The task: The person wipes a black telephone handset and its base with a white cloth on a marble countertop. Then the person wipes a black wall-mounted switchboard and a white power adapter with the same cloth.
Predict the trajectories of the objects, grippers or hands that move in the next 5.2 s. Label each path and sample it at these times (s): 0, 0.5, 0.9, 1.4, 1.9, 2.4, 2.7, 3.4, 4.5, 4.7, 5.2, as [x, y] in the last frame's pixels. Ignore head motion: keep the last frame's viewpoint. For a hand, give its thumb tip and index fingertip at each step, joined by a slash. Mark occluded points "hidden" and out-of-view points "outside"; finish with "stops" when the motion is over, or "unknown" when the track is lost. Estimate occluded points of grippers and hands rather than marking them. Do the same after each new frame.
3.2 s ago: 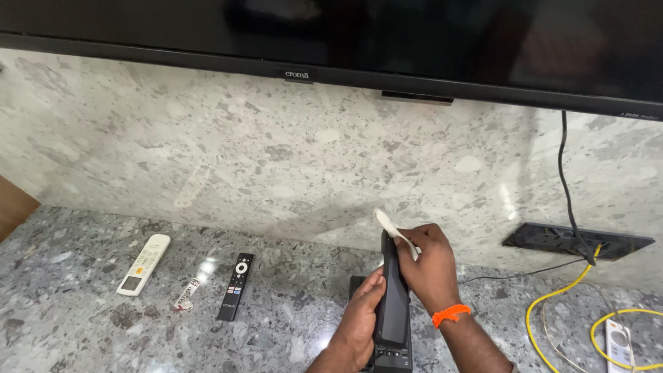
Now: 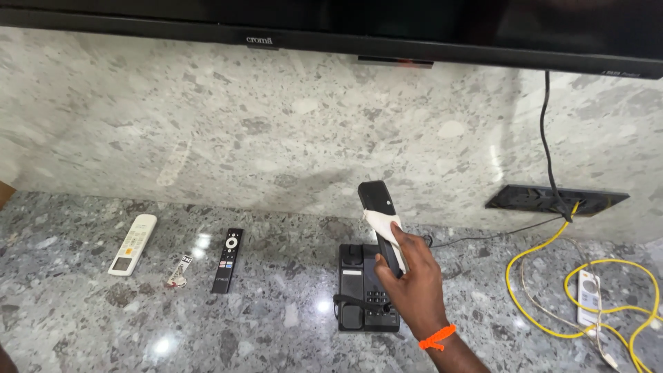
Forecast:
black telephone handset: [383, 230] [382, 232] [381, 227] [375, 211] [372, 215] [372, 215] [376, 221] [367, 218] [370, 235] stops
white cloth: [383, 227] [382, 228] [381, 223] [376, 205] [370, 206] [370, 242] [368, 199] [358, 214] [360, 209] [366, 254] [369, 251]
right hand: [380, 258]/[392, 222] [378, 262]/[390, 225] [378, 257]/[390, 221] [369, 239]/[385, 203] [377, 230]/[374, 214] [375, 267]/[367, 246] [384, 219]/[374, 201] [376, 235]/[363, 218] [373, 227]/[367, 213] [375, 277]/[364, 258] [383, 276]/[370, 257]

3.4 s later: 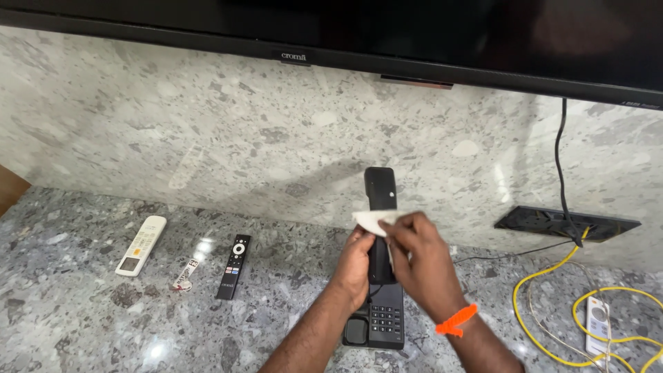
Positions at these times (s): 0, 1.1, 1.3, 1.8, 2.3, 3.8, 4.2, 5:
black telephone handset: [381, 226] [384, 243] [381, 243] [385, 240] [388, 247] [389, 225] [395, 238] [392, 229]
white cloth: [376, 221] [378, 216] [380, 262] [384, 260] [380, 188] [384, 229] [386, 174] [385, 261]
left hand: [370, 231]/[382, 221] [370, 241]/[385, 230] [364, 235]/[385, 232] [368, 232]/[388, 229] [374, 236]/[393, 227] [391, 237]/[384, 212] [393, 231]/[397, 216] [387, 225]/[390, 213]
right hand: [393, 243]/[380, 226] [391, 236]/[385, 220] [388, 286]/[378, 266] [397, 286]/[384, 266] [392, 204]/[389, 191] [397, 248]/[392, 230] [400, 194]/[394, 179] [394, 284]/[387, 264]

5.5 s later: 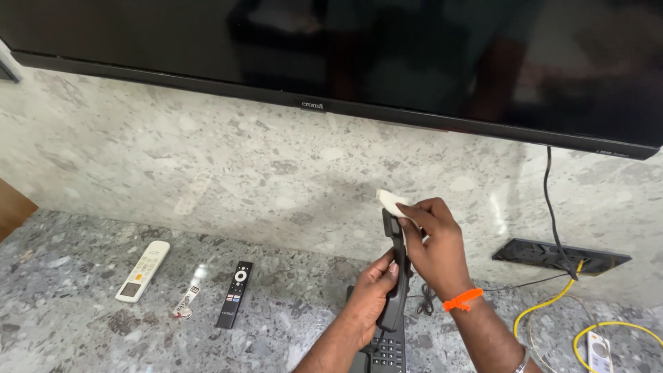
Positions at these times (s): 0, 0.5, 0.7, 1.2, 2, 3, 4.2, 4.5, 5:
black telephone handset: [398, 269] [391, 258] [394, 258] [405, 272] [391, 272] [394, 274] [395, 274] [398, 276] [403, 283]
white cloth: [394, 203] [385, 279] [389, 296] [404, 220] [401, 280] [384, 257] [378, 287] [388, 291] [387, 265]
left hand: [396, 266]/[402, 251] [387, 254]/[391, 239] [391, 256]/[395, 240] [405, 270]/[408, 254] [389, 273]/[388, 262] [376, 269]/[386, 258] [374, 265]/[390, 257] [379, 266]/[395, 259] [388, 280]/[397, 267]
right hand: [404, 220]/[399, 204] [392, 301]/[388, 283] [394, 319]/[388, 298] [415, 240]/[409, 222] [408, 300]/[407, 283] [404, 277]/[394, 261] [404, 310]/[380, 291] [413, 314]/[392, 297] [404, 283]/[396, 268]

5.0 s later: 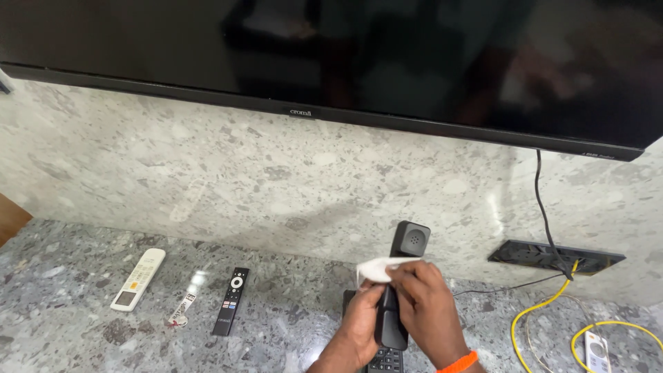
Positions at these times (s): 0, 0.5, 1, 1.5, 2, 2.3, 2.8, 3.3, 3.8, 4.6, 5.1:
black telephone handset: [399, 286] [395, 284] [399, 286] [395, 284] [391, 281] [393, 279] [394, 281] [395, 281] [387, 276] stops
white cloth: [381, 268] [407, 261] [380, 257] [399, 246] [390, 238] [385, 250] [395, 227] [403, 223] [375, 276] [383, 298] [392, 308]
left hand: [384, 284]/[393, 271] [377, 275]/[390, 264] [382, 279]/[394, 267] [376, 273]/[393, 262] [372, 273]/[386, 263] [374, 272]/[386, 261] [377, 272]/[392, 261] [378, 271]/[393, 260] [374, 273]/[383, 256] [369, 271]/[385, 259] [366, 268]/[381, 258]
right hand: [399, 286]/[390, 271] [421, 278]/[413, 262] [395, 280]/[387, 260] [412, 266]/[405, 250] [409, 257]/[399, 243] [405, 267]/[396, 252] [413, 247]/[403, 233] [423, 239]/[417, 228] [393, 295]/[384, 286] [400, 318]/[390, 306] [410, 329]/[400, 316]

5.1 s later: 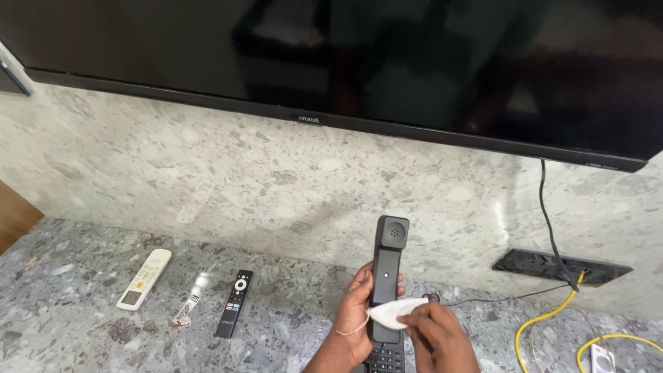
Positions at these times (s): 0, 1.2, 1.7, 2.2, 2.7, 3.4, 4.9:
black telephone handset: [387, 280] [392, 287] [389, 285] [395, 288] [395, 289] [397, 291] [400, 294]
white cloth: [395, 312] [386, 305] [370, 303] [382, 302] [382, 278] [409, 267] [405, 236]
left hand: [369, 271]/[385, 262] [371, 278]/[390, 269] [369, 277]/[387, 268] [374, 277]/[393, 269] [377, 290]/[387, 275] [377, 281]/[393, 271] [382, 281]/[400, 271]
right hand: [413, 333]/[403, 320] [402, 322]/[392, 313] [388, 322]/[374, 308] [407, 322]/[390, 306] [408, 300]/[393, 282] [425, 287]/[417, 270] [420, 258]/[413, 243]

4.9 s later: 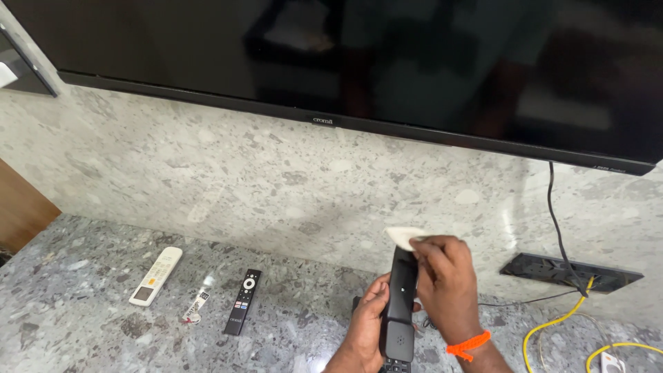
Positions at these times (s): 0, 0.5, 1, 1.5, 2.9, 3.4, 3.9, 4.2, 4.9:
black telephone handset: [402, 295] [403, 296] [396, 292] [404, 301] [403, 300] [393, 295] [387, 288] stops
white cloth: [407, 237] [415, 224] [391, 262] [412, 232] [412, 228] [394, 284] [397, 333] [412, 325] [395, 329]
left hand: [384, 282]/[402, 273] [386, 283]/[403, 277] [386, 281]/[394, 275] [395, 286]/[413, 296] [396, 290]/[409, 298] [392, 293]/[402, 288] [376, 277]/[391, 278] [365, 280]/[380, 265] [393, 283]/[395, 274]
right hand: [422, 259]/[415, 244] [430, 245]/[424, 232] [407, 278]/[403, 269] [431, 247]/[425, 235] [423, 245]/[420, 234] [412, 304]/[404, 290] [404, 348]/[404, 338] [419, 339]/[418, 333] [404, 345]/[400, 334]

